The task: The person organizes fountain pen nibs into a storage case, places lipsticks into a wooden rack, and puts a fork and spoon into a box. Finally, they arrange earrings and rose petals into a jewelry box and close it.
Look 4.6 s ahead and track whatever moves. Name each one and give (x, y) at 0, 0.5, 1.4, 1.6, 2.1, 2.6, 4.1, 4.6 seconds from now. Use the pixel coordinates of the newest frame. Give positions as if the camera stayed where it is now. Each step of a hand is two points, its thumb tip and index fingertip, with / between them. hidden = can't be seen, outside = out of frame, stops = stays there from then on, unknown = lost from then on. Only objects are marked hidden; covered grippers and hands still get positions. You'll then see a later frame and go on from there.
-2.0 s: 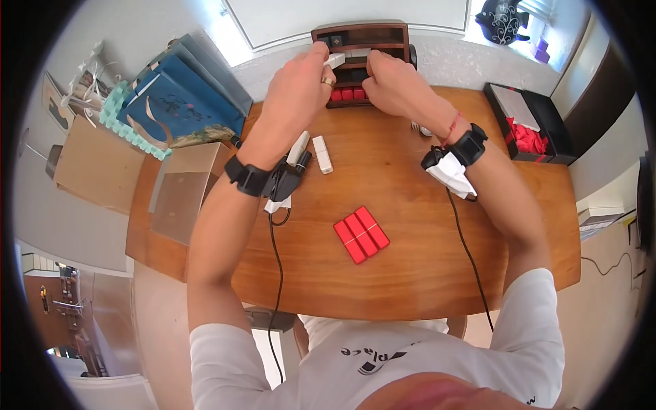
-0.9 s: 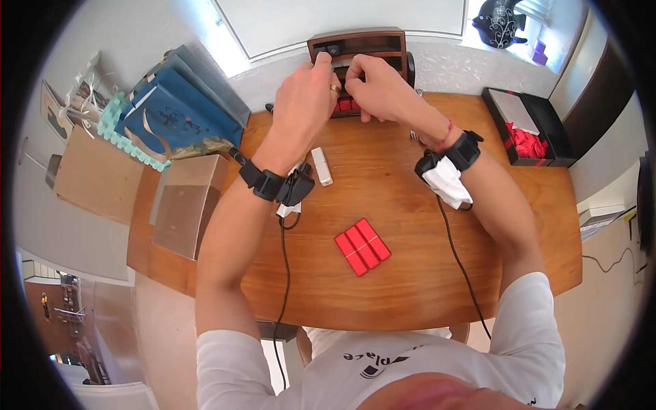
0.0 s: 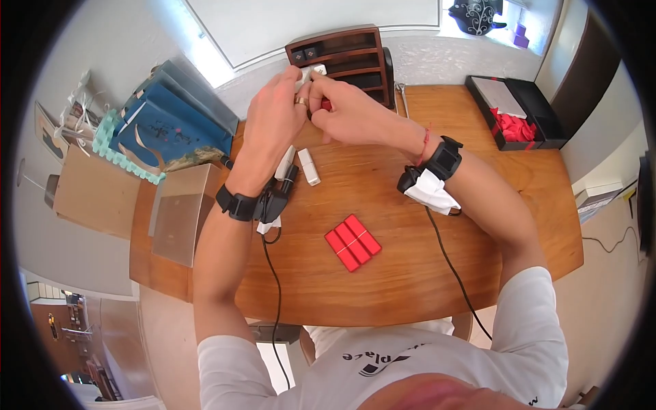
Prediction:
white square lipstick: (285, 162) (285, 162) (285, 162) (285, 162) (280, 159) (342, 89) (336, 66) (336, 66)
white square lipstick: (309, 167) (309, 167) (309, 167) (309, 167) (320, 145) (362, 83) (349, 64) (349, 64)
left hand: (303, 88)/(297, 75) (303, 92)/(290, 82) (302, 143)/(296, 126) (277, 171)/(281, 135) (282, 173)/(291, 136) (341, 110)/(342, 76) (320, 85)/(316, 70) (318, 81)/(311, 69)
right hand: (317, 111)/(322, 109) (328, 109)/(334, 110) (369, 248)/(348, 208) (334, 194)/(318, 158) (321, 167)/(307, 134) (359, 99)/(361, 70) (372, 59)/(373, 55) (372, 60)/(372, 56)

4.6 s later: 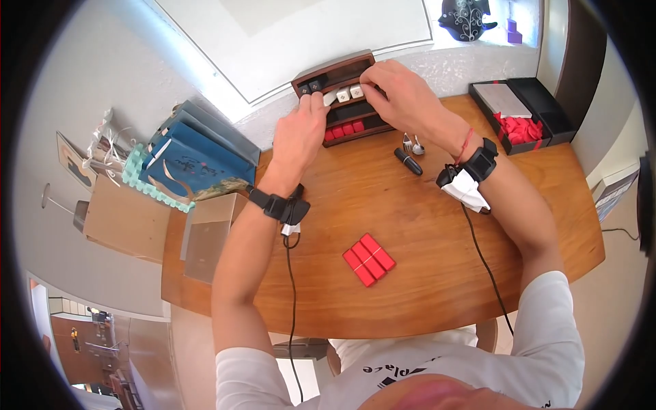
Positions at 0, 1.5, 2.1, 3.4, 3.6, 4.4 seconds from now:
white square lipstick: (329, 98) (316, 106) stops
red square lipstick: (287, 195) (287, 195) (287, 195) (287, 195) (289, 192) (338, 246)
left hand: (324, 112)/(317, 102) (291, 193)/(292, 192) (295, 194)/(293, 192) (268, 193)/(263, 186) (279, 200)/(278, 191) (326, 247)/(332, 216)
right hand: (367, 88)/(368, 83) (336, 116)/(361, 109) (335, 105)/(349, 102) (388, 186)/(398, 162) (385, 192)/(391, 169) (377, 288)/(349, 246)

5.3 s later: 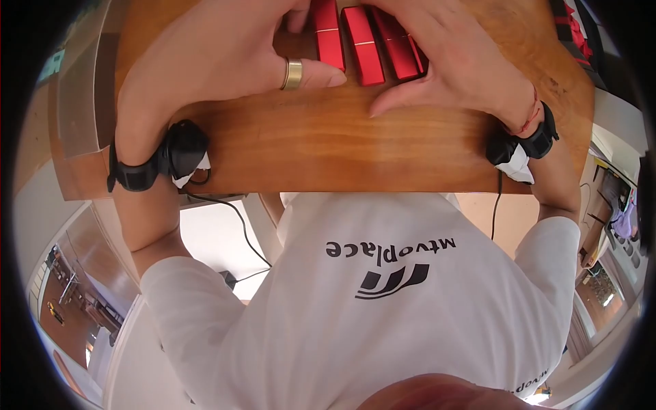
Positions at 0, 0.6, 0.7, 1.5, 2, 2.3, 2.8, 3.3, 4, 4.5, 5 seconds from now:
bunch of three red lipsticks: (387, 43) (390, 46) (388, 48) (380, 57) hidden hidden hidden hidden hidden hidden hidden
red square lipstick: (328, 34) (337, 41) (345, 49) (346, 59) hidden hidden hidden hidden hidden hidden hidden
left hand: (350, 86)/(301, 27) (360, 87)/(328, 7) (346, 83)/(323, 13) (331, 87)/outside outside outside outside outside outside outside outside
right hand: (380, 102)/outside (375, 92)/outside (373, 87)/outside (362, 92)/(338, 11) unknown

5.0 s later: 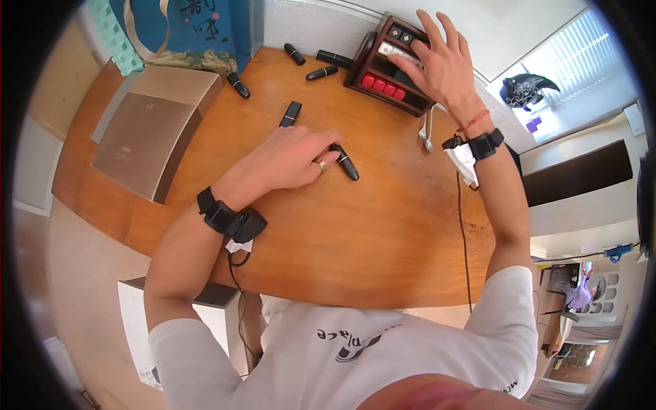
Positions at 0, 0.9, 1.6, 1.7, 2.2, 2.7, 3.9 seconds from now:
black round lipstick with silver band: (344, 161) (349, 146) (395, 102) (402, 97) (429, 72) stops
black square lipstick: (290, 116) (300, 110) (412, 75) (410, 75) (382, 72) (372, 68) (378, 65)
black round lipstick with silver band: (322, 73) (322, 73) hidden hidden hidden hidden (410, 80)
left hand: (332, 156)/(333, 143) (305, 119)/(290, 111) (421, 87)/(418, 65) (417, 84)/(415, 63) (388, 82)/(386, 60) (382, 77)/(368, 61) (390, 96)/(379, 87)
right hand: (402, 56)/(418, 42) (358, 157)/(371, 152) (452, 97)/(457, 83) (450, 99)/(455, 82) (449, 96)/(450, 84) (448, 92)/(450, 85) (442, 93)/(442, 84)

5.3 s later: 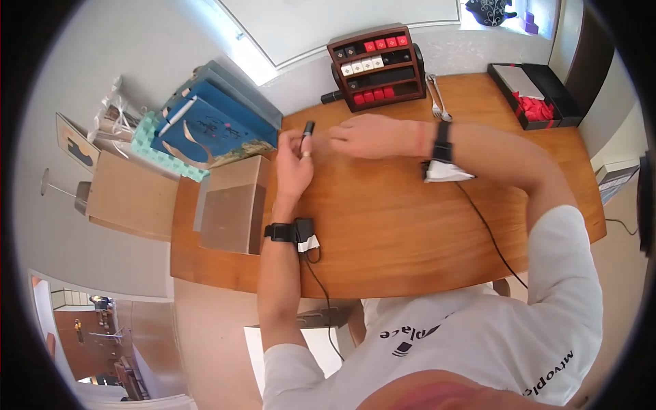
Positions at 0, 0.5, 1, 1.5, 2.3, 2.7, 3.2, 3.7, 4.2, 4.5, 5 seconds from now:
black round lipstick with silver band: (308, 134) (353, 111) (399, 91) (399, 91) (399, 91) (399, 91) (399, 91) (399, 91) (399, 91) (399, 91) hidden
black square lipstick: (331, 97) (331, 97) (331, 97) (331, 96) (316, 103) (352, 89) (357, 85) (365, 82) (365, 82) (365, 82) hidden
left hand: (309, 139)/(305, 137) (405, 95)/(390, 91) (346, 97)/(336, 95) (328, 106)/(322, 90) (319, 112)/(315, 104) (352, 102)/(347, 96) (370, 86)/(347, 81) (366, 87)/(351, 97) (209, 202)/(199, 213) (209, 203)/(200, 212) (246, 175)/(243, 172)
right hand: (350, 145)/(343, 140) (429, 102)/(411, 87) (429, 101)/(415, 90) (436, 151)/(438, 149) (439, 158)/(438, 152) (440, 159)/(441, 151) (438, 161)/(440, 152) (438, 159)/(439, 153) (431, 154)/(431, 150) (432, 153)/(430, 149) (442, 160)/(446, 153)

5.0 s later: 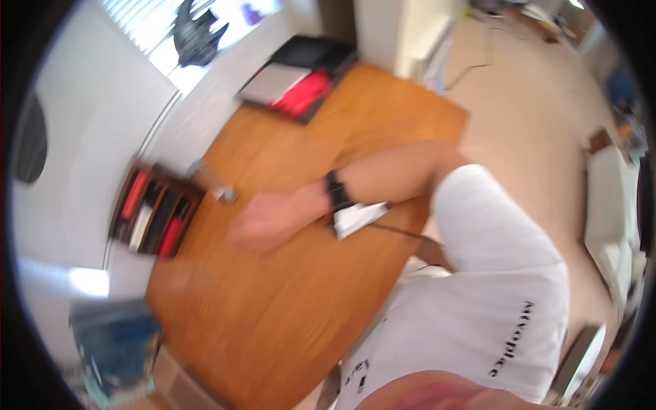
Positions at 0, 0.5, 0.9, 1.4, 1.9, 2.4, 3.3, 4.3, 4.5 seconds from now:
long gray box: hidden hidden hidden hidden (241, 288) (230, 279) (219, 270) (222, 274) (225, 277)
left hand: (170, 373)/(168, 369) (188, 351)/(178, 351) (191, 358)/(180, 358) (200, 381)/(179, 381) (245, 328)/(214, 303) (231, 309)/(200, 288) (230, 310)/(208, 298) (244, 321)/(223, 277) (247, 321)/(223, 276)
right hand: (250, 250)/(248, 239) (248, 245)/(248, 237) (249, 246)/(247, 238) (245, 247)/(245, 239) (242, 268)/(230, 249) (247, 267)/(227, 246) (227, 246)/(219, 247) (220, 250)/(215, 235) (220, 250)/(216, 235)

